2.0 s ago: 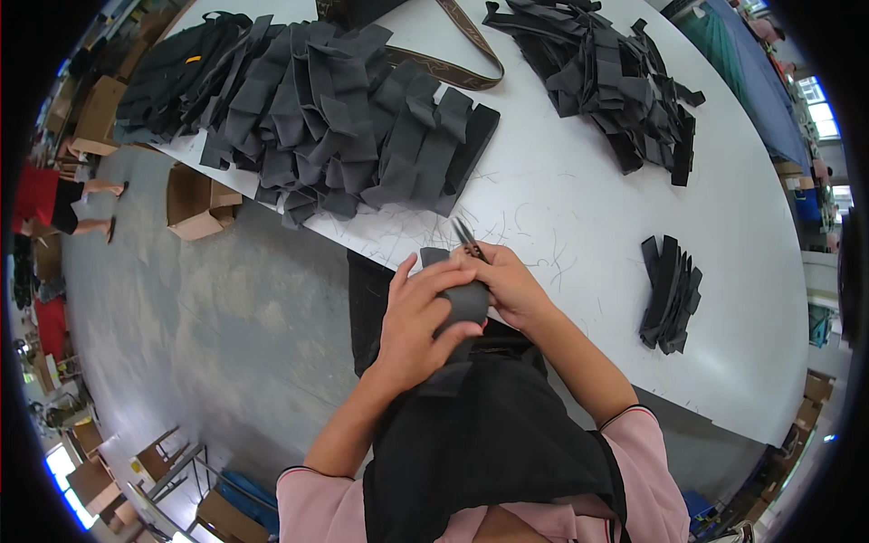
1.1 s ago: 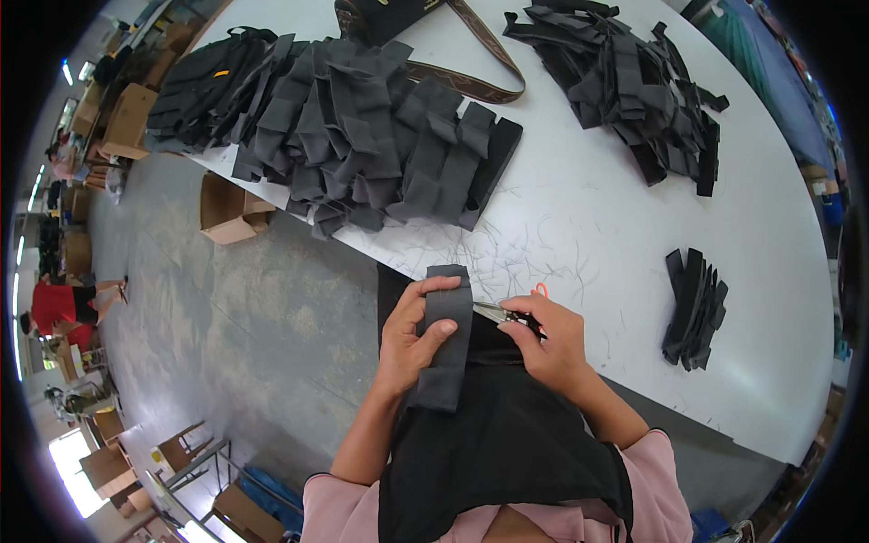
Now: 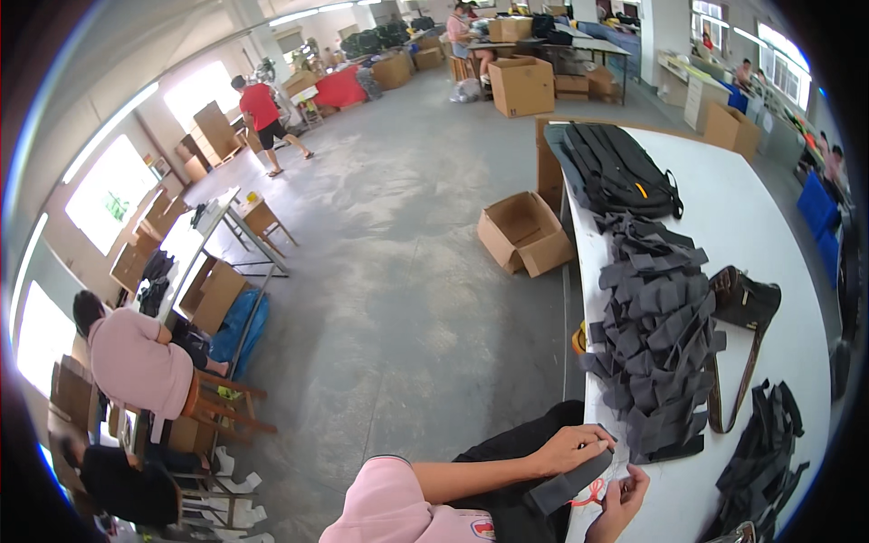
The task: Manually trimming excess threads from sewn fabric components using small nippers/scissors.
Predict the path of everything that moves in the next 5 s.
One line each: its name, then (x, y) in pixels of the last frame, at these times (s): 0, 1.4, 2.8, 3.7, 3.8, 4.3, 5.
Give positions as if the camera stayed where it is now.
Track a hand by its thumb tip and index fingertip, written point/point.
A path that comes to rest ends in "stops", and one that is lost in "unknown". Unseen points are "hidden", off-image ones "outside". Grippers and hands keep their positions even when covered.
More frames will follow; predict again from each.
black thread snips with orange loop: (626, 486) (616, 494) (618, 498) (619, 497) (623, 491) (617, 496) (590, 513)
dark gray sewn fabric strip: (572, 481) (597, 470) (603, 469) (601, 469) (601, 476) (592, 488) (589, 476)
left hand: (604, 448)/(599, 456) (604, 416)/(609, 428) (601, 474)/(593, 465) (597, 479)/(591, 470) (599, 478)/(591, 470) (605, 468)/(596, 482) (608, 460)/(601, 463)
right hand: (614, 480)/(626, 468) (596, 481)/(600, 488) (613, 498)/(628, 493) (612, 496)/(628, 487) (612, 496)/(632, 486) (609, 479)/(613, 484) (581, 515)/(601, 506)

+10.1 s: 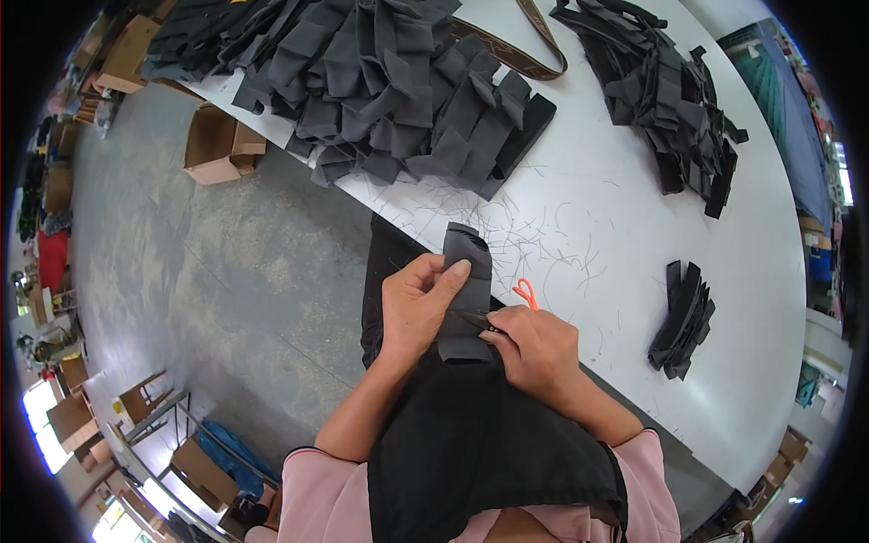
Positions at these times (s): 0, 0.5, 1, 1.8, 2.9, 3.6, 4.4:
black thread snips with orange loop: (486, 324) (504, 310) (529, 310) (685, 318) (601, 231) (575, 222) (554, 218)
dark gray sewn fabric strip: (466, 295) (475, 291) (471, 286) (690, 289) hidden hidden hidden
dark gray sewn fabric strip: hidden hidden hidden hidden (576, 220) (532, 231) (528, 208)
left hand: (465, 263)/(465, 266) (470, 268)/(464, 267) (467, 257)/(464, 260) (449, 129)/(474, 128) (575, 223)/(581, 196) (540, 222)/(541, 187) (511, 227)/(509, 201)
right hand: (487, 332)/(497, 319) (490, 316)/(498, 300) (510, 312)/(520, 308) (684, 314)/(691, 308) (562, 235)/(575, 210) (538, 238)/(540, 210) (541, 225)/(551, 194)

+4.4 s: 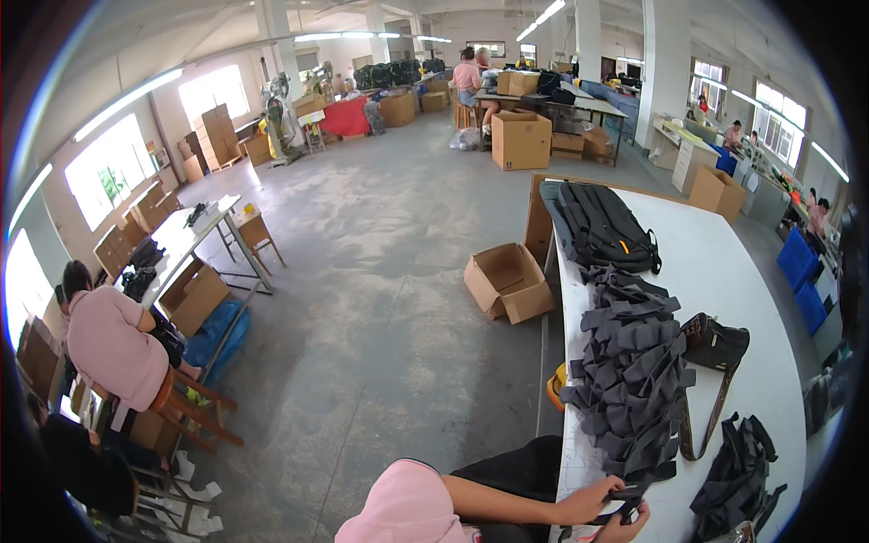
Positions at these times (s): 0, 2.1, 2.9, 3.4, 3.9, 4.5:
black thread snips with orange loop: (629, 513) (595, 527) (585, 528) (574, 523) (595, 529) (608, 527)
dark gray sewn fabric strip: (625, 500) (566, 515) (560, 515) (555, 516) (554, 521) (597, 521)
left hand: (609, 501)/(620, 490) (596, 494)/(578, 512) (594, 501)/(574, 515) (589, 505)/(571, 519) (583, 512)/(575, 519) (587, 514)/(595, 508)
right hand: (621, 511)/(640, 502) (588, 536)/(605, 521) (584, 536)/(596, 523) (577, 538)/(585, 529) (583, 534)/(599, 521) (602, 531)/(608, 525)

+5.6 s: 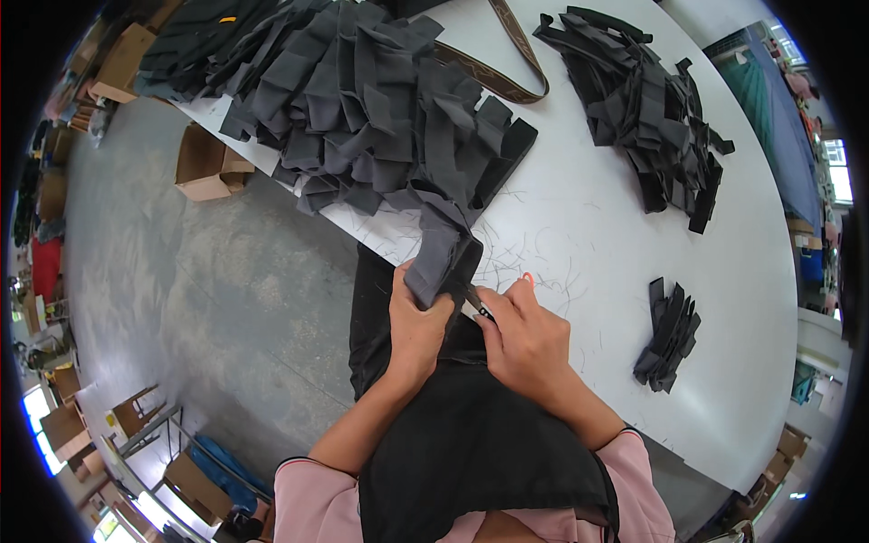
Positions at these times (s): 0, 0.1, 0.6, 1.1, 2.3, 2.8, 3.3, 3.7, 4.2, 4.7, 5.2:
black thread snips with orange loop: (481, 307) (480, 307) (483, 311) (493, 315) (489, 354) (472, 358) (472, 357) (487, 329) (505, 336) stops
dark gray sewn fabric strip: (444, 261) (445, 262) (446, 262) (448, 260) (450, 276) (449, 280) (446, 277) (454, 278) (454, 279) (452, 286) (449, 289)
left hand: (449, 294)/(429, 259) (448, 294)/(428, 259) (450, 294)/(430, 260) (452, 295)/(433, 261) (416, 249)/(466, 244) (415, 255)/(461, 248) (416, 260)/(461, 254) (431, 272)/(473, 265) (430, 271)/(466, 264) (422, 272)/(456, 267) (424, 276)/(451, 268)
right hand: (489, 319)/(485, 294) (488, 319)/(485, 294) (489, 320)/(487, 297) (496, 321)/(497, 298) (485, 355)/(494, 338) (480, 365)/(482, 350) (481, 365)/(484, 351) (484, 332)/(491, 314) (497, 339)/(508, 325) (501, 331)/(512, 317) (504, 336)/(514, 323)

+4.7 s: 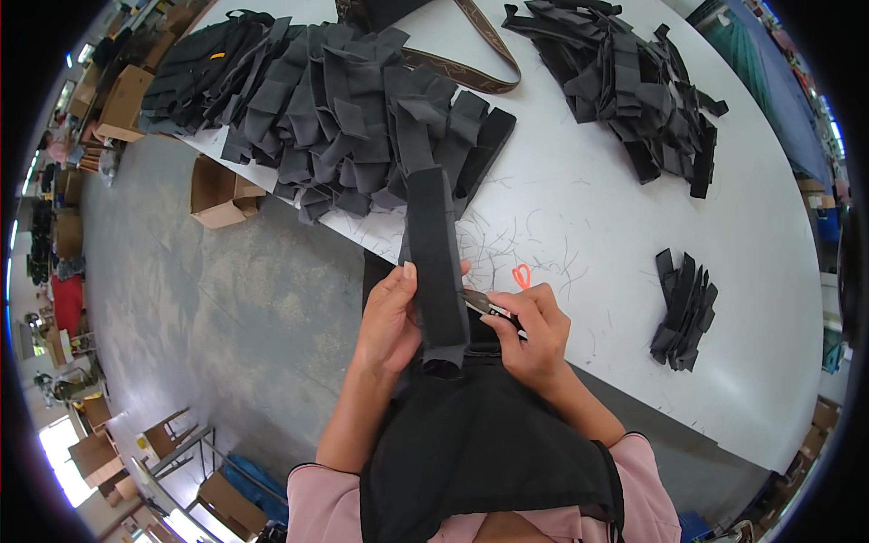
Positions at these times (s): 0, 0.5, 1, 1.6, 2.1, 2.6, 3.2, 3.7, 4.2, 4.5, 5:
black thread snips with orange loop: (492, 308) (496, 313) (457, 328) (433, 341) (448, 340) (465, 338) (507, 301) (493, 295) (492, 293) (509, 296) (494, 295)
dark gray sewn fabric strip: (437, 271) (435, 275) (419, 299) (425, 291) (423, 290) (426, 288) (431, 296) (437, 301) (439, 306) (439, 306) (449, 308)
left hand: (405, 260)/(441, 255) (407, 263)/(437, 256) (421, 280)/(441, 268) (428, 281)/(448, 281) (426, 281)/(447, 277) (393, 280)/(434, 281) (396, 277)/(447, 282) (406, 273)/(454, 288) (408, 278)/(454, 292) (406, 277)/(455, 291) (425, 284)/(464, 297)
right hand: (491, 312)/(497, 296) (494, 316)/(499, 302) (453, 336)/(458, 317) (440, 344)/(433, 329) (449, 341)/(447, 329) (439, 341)/(446, 315) (502, 307)/(507, 282) (496, 300)/(498, 280) (501, 300)/(501, 283) (504, 305)/(505, 286) (498, 300)/(494, 276)

